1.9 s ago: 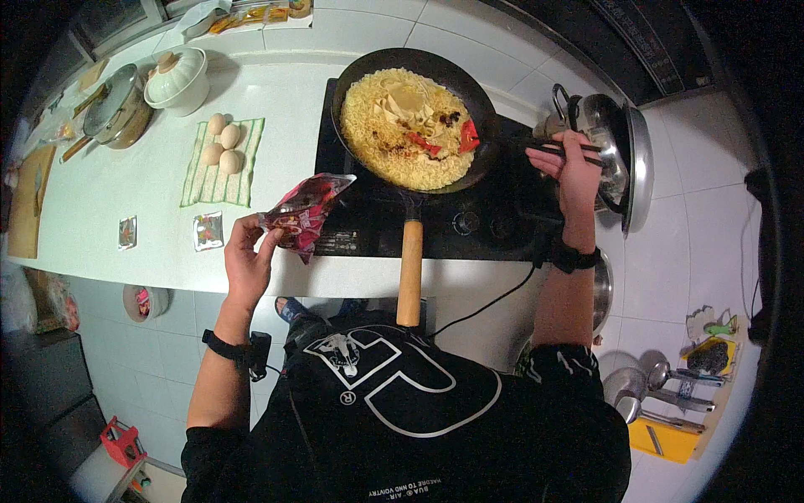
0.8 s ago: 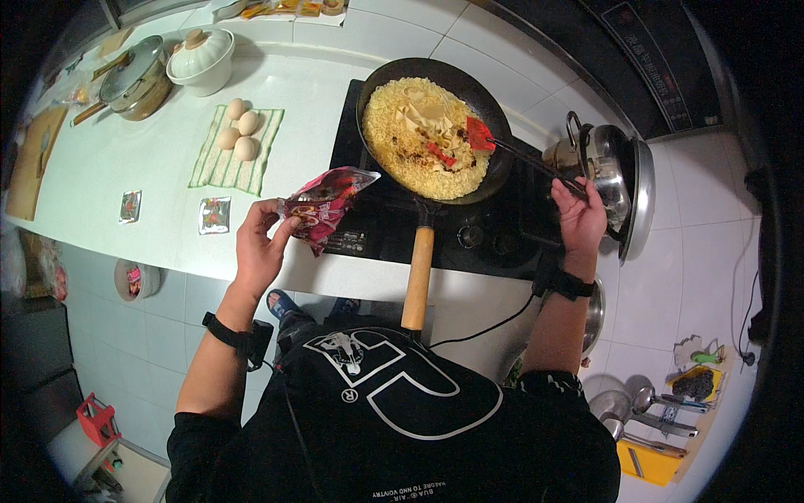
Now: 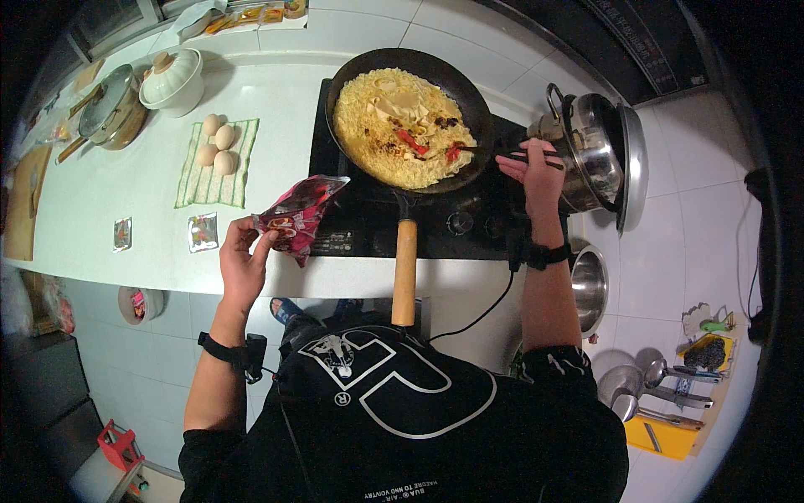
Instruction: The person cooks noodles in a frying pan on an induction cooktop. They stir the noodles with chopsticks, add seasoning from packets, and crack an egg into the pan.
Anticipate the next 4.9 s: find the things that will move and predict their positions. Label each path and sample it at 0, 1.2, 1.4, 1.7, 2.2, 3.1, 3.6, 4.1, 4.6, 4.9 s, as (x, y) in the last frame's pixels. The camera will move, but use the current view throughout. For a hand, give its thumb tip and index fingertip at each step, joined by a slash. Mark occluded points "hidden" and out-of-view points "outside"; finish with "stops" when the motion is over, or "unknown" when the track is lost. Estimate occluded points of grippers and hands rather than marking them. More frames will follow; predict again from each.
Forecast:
dark chopsticks: (509, 152) (531, 148) (531, 146) (534, 147) (528, 149) (439, 155) (488, 136) (472, 149) (511, 155) (512, 152)
red instant noodle bag: (299, 216) (300, 214) (300, 215) (300, 214) (303, 214) (320, 210) (316, 213) (303, 217) stops
red sauce sachet: (454, 152) (458, 132) (455, 129) (457, 125) (447, 132) (331, 177) hidden hidden hidden hidden
red sauce sachet: (412, 142) (412, 142) (412, 142) (412, 142) (412, 142) (412, 142) (412, 142) (417, 143) (459, 157) (456, 153)
left hand: (272, 234)/(261, 225) (274, 232)/(262, 222) (275, 233)/(264, 223) (273, 233)/(261, 223) (276, 233)/(263, 222) (289, 228)/(276, 218) (283, 231)/(271, 218) (273, 237)/(261, 227) stops
right hand: (525, 139)/(516, 144) (567, 140)/(552, 142) (570, 139)/(553, 140) (574, 146)/(559, 143) (569, 148)/(553, 148) (513, 131)/(489, 136) (548, 130)/(527, 130) (493, 134)/(480, 138) (531, 139)/(518, 145) (528, 137)/(517, 143)

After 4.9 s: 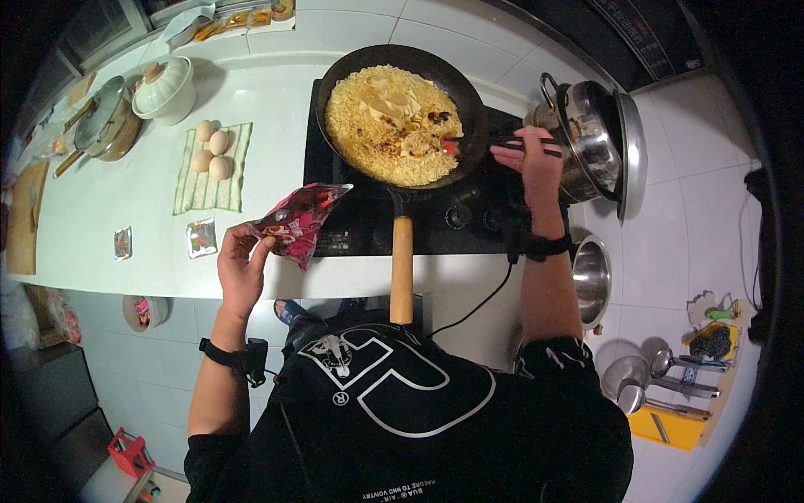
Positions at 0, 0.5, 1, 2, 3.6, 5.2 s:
dark chopsticks: (506, 143) (521, 135) (473, 130) (506, 149) (487, 113) (514, 437)
red instant noodle bag: (300, 221) (304, 211) (312, 209) (239, 269) (113, 306) hidden
red sauce sachet: (450, 147) (449, 114) (376, 122) hidden hidden hidden
silver seasoning packet: (122, 243) (122, 243) (122, 243) (122, 243) (122, 243) (181, 188)
left hand: (269, 241)/(258, 231) (274, 233)/(262, 222) (281, 229)/(268, 220) (205, 294)/(196, 293) (127, 335)/(123, 334) (168, 171)/(187, 157)
right hand: (522, 128)/(512, 134) (569, 133)/(549, 132) (549, 126)/(520, 125) (585, 139)/(558, 136) (591, 191)/(577, 160) (508, 436)/(515, 436)

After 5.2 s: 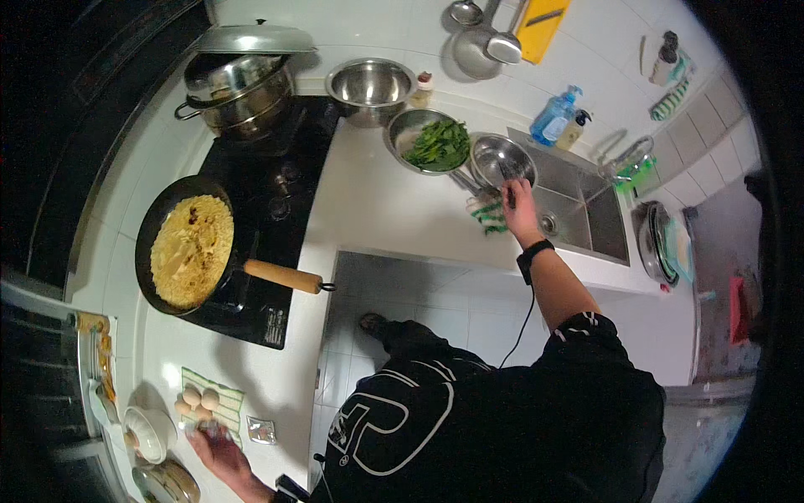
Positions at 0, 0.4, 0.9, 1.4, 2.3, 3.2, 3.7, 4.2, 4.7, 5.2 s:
dark chopsticks: (507, 182) (491, 177) hidden hidden hidden hidden hidden hidden hidden hidden
silver seasoning packet: (207, 431) (204, 369) (228, 366) (179, 332) (152, 252) (155, 229) (143, 242) (122, 310) (176, 422) outside
left hand: (196, 439)/(191, 423) (189, 371)/(191, 363) (217, 367)/(218, 358) (155, 323)/(162, 320) (146, 255)/(155, 254) (154, 237)/(142, 237) (146, 248)/(150, 257) (133, 320)/(138, 315) (188, 424)/(191, 419) (300, 499)/(293, 494)
right hand: (505, 188)/(507, 181) (506, 195)/(498, 180) (298, 277)/(285, 269) (143, 319)/(153, 303) (166, 232)/(155, 230) (162, 217)/(159, 208) (178, 188)/(187, 180) (294, 211)/(294, 187) (290, 151)/(289, 131) (270, 189)/(273, 177)

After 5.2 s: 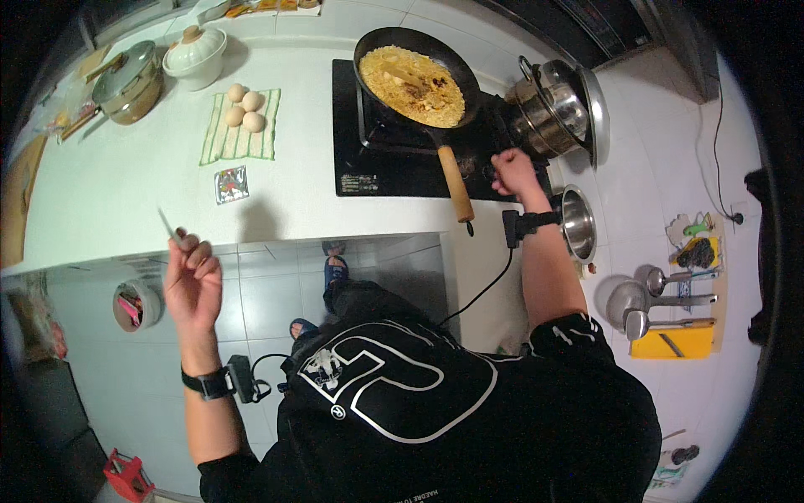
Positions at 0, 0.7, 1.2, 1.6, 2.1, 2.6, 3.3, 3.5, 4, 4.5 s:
silver seasoning packet: (168, 226) (155, 325) (151, 329) (151, 330) (136, 348) (131, 322) hidden hidden hidden hidden
silver seasoning packet: (231, 185) (231, 185) (231, 185) (231, 185) (231, 185) (231, 185) (229, 190) (255, 181) (372, 218) (414, 172)
black stove knob: (469, 166) (469, 171) (469, 170) hidden hidden hidden hidden hidden (501, 156) hidden
left hand: (169, 243)/(178, 232) (159, 332)/(161, 326) (156, 338)/(160, 334) (159, 338)/(161, 333) (140, 350)/(140, 346) (130, 326)/(133, 321) (82, 290)/(79, 287) (113, 221)/(111, 207) (365, 201)/(366, 206) (408, 180)/(421, 167)
right hand: (493, 157)/(500, 157) (471, 170)/(475, 168) (475, 167)/(473, 165) (489, 187)/(489, 180) (447, 260)/(450, 262) (259, 196)/(263, 157) (239, 210)/(238, 193) (262, 182)/(266, 188) (384, 212)/(389, 216) (430, 173)/(435, 178)

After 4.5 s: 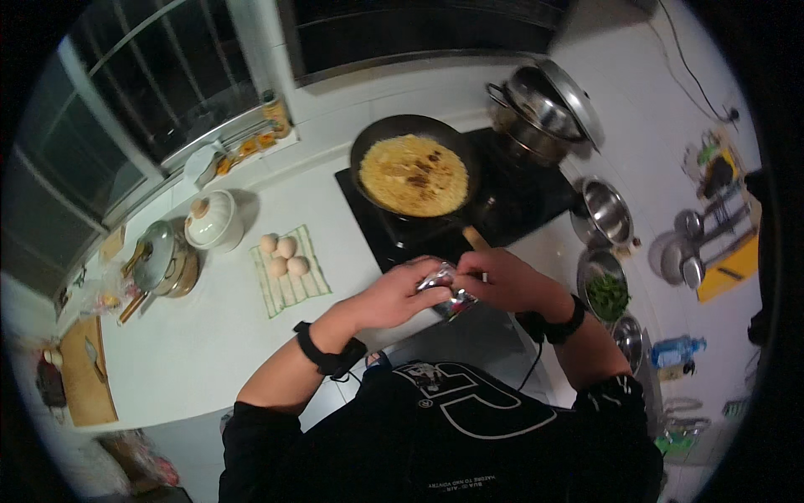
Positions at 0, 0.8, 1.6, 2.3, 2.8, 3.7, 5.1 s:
silver seasoning packet: (448, 289) (413, 147) (426, 135) (427, 143) (428, 138) (276, 396) hidden
left hand: (447, 297)/(452, 277) (401, 129)/(400, 136) (414, 125)/(405, 142) (422, 148)/(418, 145) (417, 139)/(413, 145) (280, 410)/(285, 416) (296, 448)/(297, 441)
right hand: (461, 281)/(467, 280) (447, 133)/(455, 138) (438, 142)/(444, 148) (445, 147)/(445, 146) (455, 142)/(459, 138) (474, 350)/(464, 347) (472, 419)/(482, 427)

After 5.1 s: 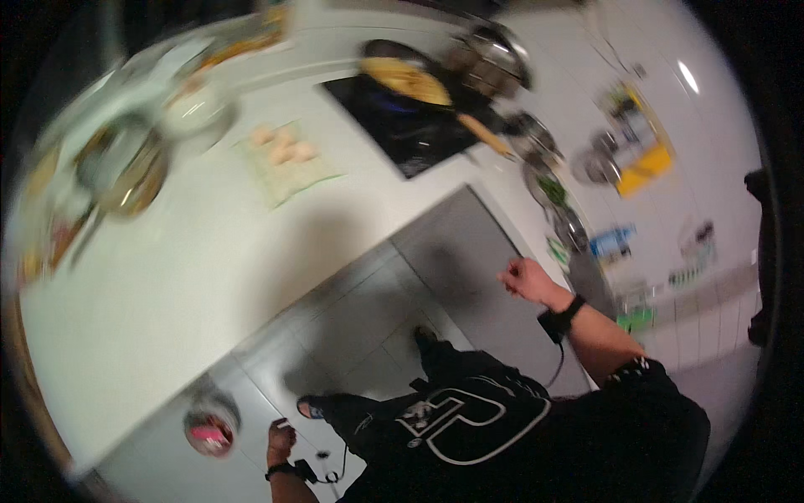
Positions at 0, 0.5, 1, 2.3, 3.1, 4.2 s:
dark chopsticks: hidden (571, 231) (572, 231) (428, 64) (409, 63) (419, 49)
left hand: (289, 426)/(285, 418) (455, 193)/(443, 197) (457, 132)/(457, 136) (431, 150)/(418, 149) (431, 147)/(422, 150) (427, 141)/(417, 147)
right hand: (504, 277)/(514, 283) (588, 254)/(591, 247) (570, 242)/(568, 235) (432, 59)/(425, 62) (412, 51)/(405, 57) (419, 35)/(416, 43)

